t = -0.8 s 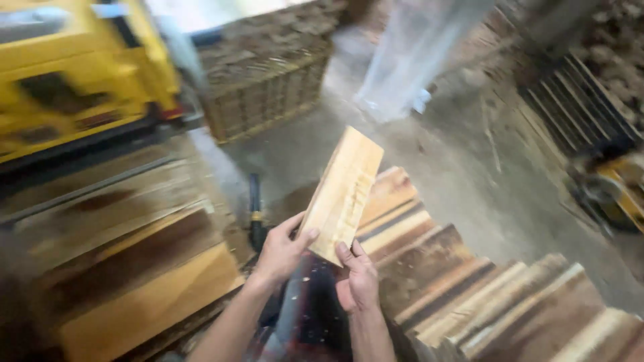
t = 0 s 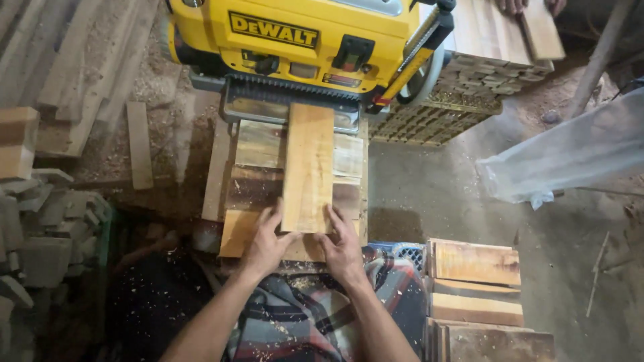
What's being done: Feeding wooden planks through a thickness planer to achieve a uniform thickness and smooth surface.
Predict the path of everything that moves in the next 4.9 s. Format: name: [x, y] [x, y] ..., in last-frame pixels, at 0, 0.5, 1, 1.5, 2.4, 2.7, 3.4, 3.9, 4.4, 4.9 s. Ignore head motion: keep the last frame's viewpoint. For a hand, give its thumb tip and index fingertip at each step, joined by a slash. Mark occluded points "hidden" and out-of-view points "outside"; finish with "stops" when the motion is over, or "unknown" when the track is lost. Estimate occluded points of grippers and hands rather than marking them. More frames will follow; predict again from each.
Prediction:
light golden wooden plank: [308, 168] [317, 122] [319, 107] [320, 103] [321, 92] hidden hidden hidden hidden hidden
left hand: [303, 239]/[284, 202] [308, 172]/[293, 141] [311, 145]/[284, 110] [301, 123]/[283, 109] [314, 136]/[286, 107] stops
right hand: [313, 238]/[327, 205] [325, 173]/[334, 154] [324, 148]/[355, 122] [325, 128]/[349, 116] [319, 135]/[340, 115] stops

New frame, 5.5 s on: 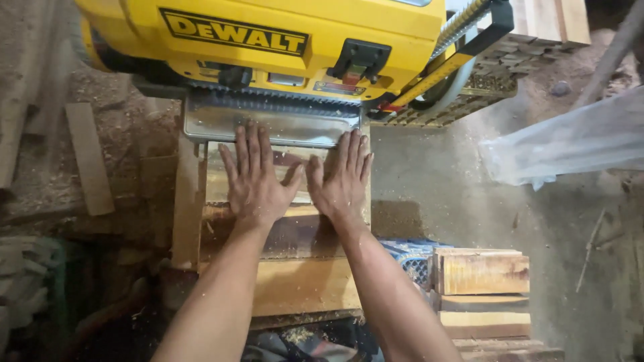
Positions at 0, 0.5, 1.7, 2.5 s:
left hand: [302, 165]/[266, 128] [209, 147]/[191, 118] [398, 269]/[361, 215] outside
right hand: [311, 159]/[347, 135] [221, 182]/[230, 147] [467, 280]/[460, 300] outside

